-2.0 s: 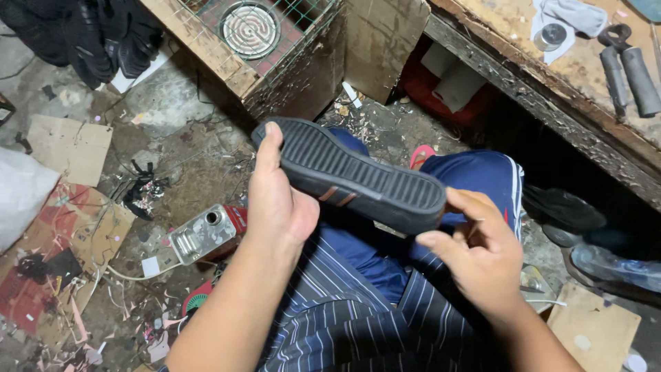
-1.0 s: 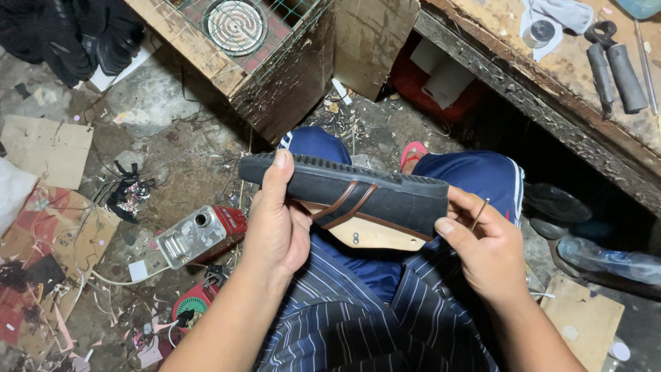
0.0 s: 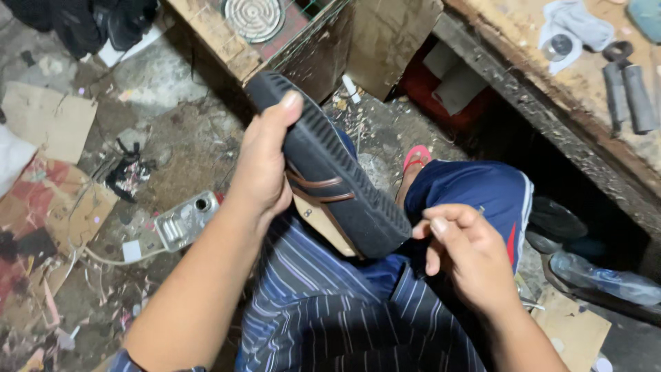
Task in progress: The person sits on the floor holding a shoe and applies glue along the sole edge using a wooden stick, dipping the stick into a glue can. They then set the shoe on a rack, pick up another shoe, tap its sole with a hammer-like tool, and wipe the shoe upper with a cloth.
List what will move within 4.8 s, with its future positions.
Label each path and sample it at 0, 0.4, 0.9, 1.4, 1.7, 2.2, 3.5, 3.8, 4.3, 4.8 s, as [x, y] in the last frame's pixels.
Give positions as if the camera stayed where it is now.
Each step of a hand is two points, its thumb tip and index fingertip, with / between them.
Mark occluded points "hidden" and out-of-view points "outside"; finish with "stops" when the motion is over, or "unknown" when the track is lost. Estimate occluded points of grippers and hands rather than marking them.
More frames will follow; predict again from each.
black shoe with brown strap on a wooden last: [328, 176] [366, 124] [577, 79] outside outside outside hidden hidden hidden hidden
thin wooden glue stick: [470, 220] [467, 217] [642, 210] outside hidden hidden outside outside outside outside
cobbler's hammer with wooden handle: hidden hidden [481, 284] [481, 284] [481, 284] [481, 284] outside outside stops
left hand: [288, 99]/[302, 105] [314, 134]/[345, 26] [323, 139]/[328, 122] [339, 121]/[340, 114] [356, 117]/[356, 109] [366, 124]/[367, 115] [364, 97]/[363, 82] [363, 99]/[359, 83] [371, 98]/[364, 84] [368, 114]/[363, 100]
right hand: [439, 226]/[426, 226] [521, 167]/[427, 175] outside/[630, 139] unknown

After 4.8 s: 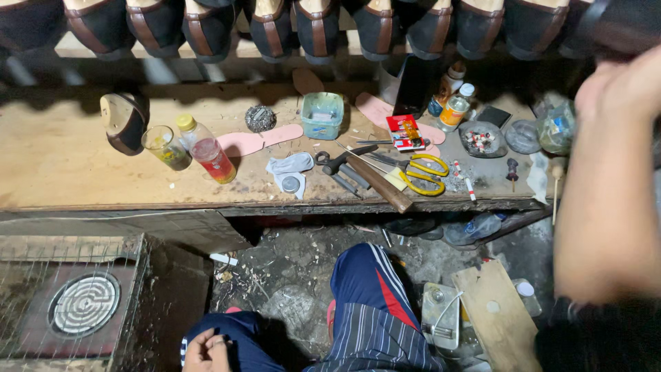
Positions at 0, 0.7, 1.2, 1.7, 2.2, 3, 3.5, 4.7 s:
black shoe with brown strap on a wooden last: hidden [288, 301] [284, 314] [278, 335] [261, 340] [242, 300] [242, 346] [240, 352]
left hand: [219, 315]/[210, 306] [308, 364]/[254, 279] [287, 359]/[250, 304] [289, 366]/[266, 311] [282, 366]/[230, 321] [228, 357]/[195, 345] outside/[206, 325] [214, 367]/[208, 325]

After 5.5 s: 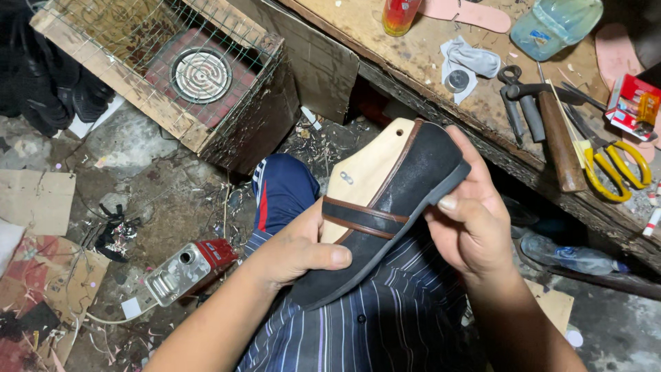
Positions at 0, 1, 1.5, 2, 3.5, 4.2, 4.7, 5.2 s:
black shoe with brown strap on a wooden last: [380, 207] [346, 198] [321, 206] [274, 206] [316, 218] [316, 201] [321, 227] [318, 225]
cobbler's hammer with wooden handle: [557, 134] [557, 134] [557, 134] [554, 121] [374, 217] [359, 214] [384, 245] [369, 249]
left hand: [345, 256]/[374, 193] [348, 241]/[365, 193] [291, 214]/[319, 163] [235, 172]/[259, 165] [320, 166]/[308, 176] [324, 157]/[293, 166] [326, 178]/[300, 188] [324, 175]/[297, 185]
right hand: [443, 199]/[448, 131] [389, 197]/[381, 154] [383, 222]/[375, 181] [545, 158]/[575, 128] [364, 217]/[374, 222] [346, 210]/[359, 222] [360, 247]/[384, 244] [346, 249]/[368, 247]

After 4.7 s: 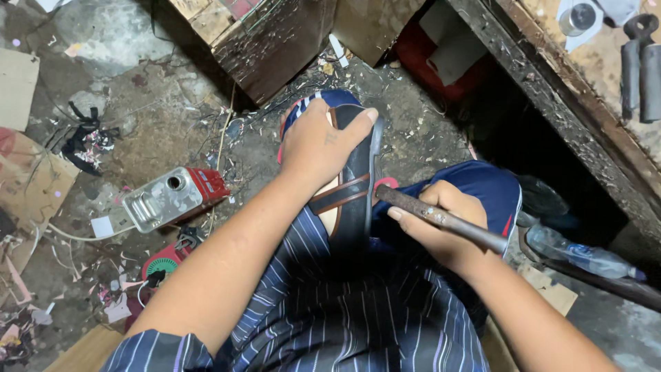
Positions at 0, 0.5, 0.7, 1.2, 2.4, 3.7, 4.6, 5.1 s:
black shoe with brown strap on a wooden last: [351, 181] [347, 178] [337, 177] [301, 197] [368, 171] [332, 194] [337, 183] [341, 175]
cobbler's hammer with wooden handle: [442, 220] [423, 220] [423, 221] [426, 228] [491, 228] [430, 226] [430, 208] [422, 190]
left hand: [374, 119]/[331, 127] [372, 114]/[327, 123] [353, 107]/[327, 113] [299, 128]/[271, 132] [364, 221]/[367, 141] [343, 176]/[343, 143] [359, 169]/[344, 127] [362, 160]/[336, 123]
right hand: [395, 215]/[425, 216] [378, 213]/[407, 217] [379, 215]/[402, 219] [390, 219]/[405, 223] [457, 203]/[443, 187] [390, 233]/[399, 238] [394, 216]/[405, 228] [375, 201]/[387, 207]

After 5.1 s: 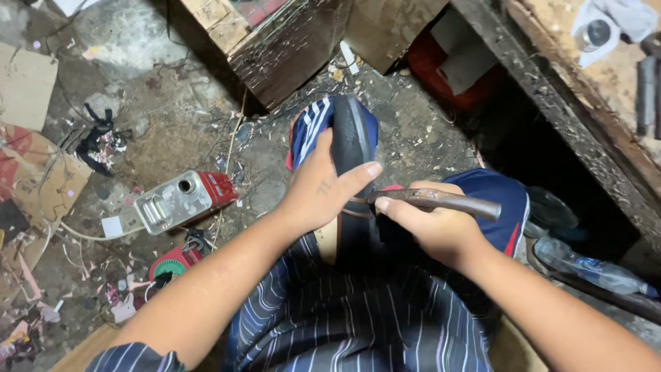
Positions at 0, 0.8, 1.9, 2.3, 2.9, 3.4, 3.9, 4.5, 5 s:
black shoe with brown strap on a wooden last: [353, 184] [355, 193] [337, 200] [335, 202] [400, 200] [385, 203] [382, 247] [391, 244] [391, 244]
cobbler's hammer with wooden handle: [436, 204] [445, 243] hidden hidden outside stops
white cloth rag: [615, 21] [615, 21] [615, 21] [615, 21] [615, 21] [615, 21] [615, 21] [641, 1] outside
left hand: [375, 170]/[349, 133] [371, 175]/[362, 140] [303, 151]/[336, 150] [321, 155]/[337, 151] [358, 162]/[361, 139] [342, 161]/[348, 155] [331, 197]/[319, 201] [341, 178]/[334, 161] [359, 148]/[354, 129]
right hand: [386, 211]/[397, 217] [405, 223]/[418, 223] [568, 178]/[579, 169] [602, 149]/[625, 124] [455, 249]/[396, 214] [441, 240]/[392, 215] [460, 240]/[464, 240] outside outside

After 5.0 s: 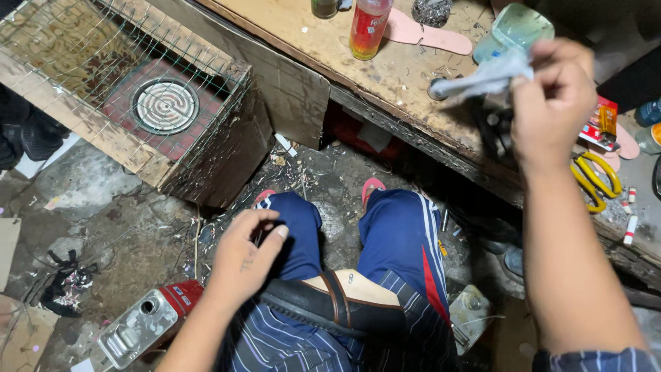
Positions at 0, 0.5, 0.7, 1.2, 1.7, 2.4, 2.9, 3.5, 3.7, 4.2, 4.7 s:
white cloth rag: [487, 79] [443, 148] [430, 165] [330, 283] [407, 245] [367, 273] [370, 279] [364, 235] [350, 273] [355, 252] [400, 248]
small round metal cap: [439, 89] [441, 87] [422, 98] [297, 271] [121, 319] hidden hidden [140, 315] [140, 315] [140, 315] hidden
left hand: [282, 232]/[276, 217] [304, 235]/[300, 223] [289, 232]/[291, 221] [288, 261]/[305, 240] [140, 298]/[123, 298] [151, 285]/[138, 298] [158, 291]/[135, 290] [310, 263]/[300, 222] [354, 263]/[356, 232] [355, 254]/[360, 247] [368, 182]/[355, 165]
right hand: [522, 69]/[526, 66] [422, 92]/[452, 79] [406, 114]/[426, 90] [311, 282]/[306, 238] [410, 223]/[411, 200] [370, 276]/[370, 257] [367, 275]/[366, 259] [394, 234]/[389, 220] [384, 256]/[376, 249] [375, 255]/[372, 236] [404, 205]/[399, 199]

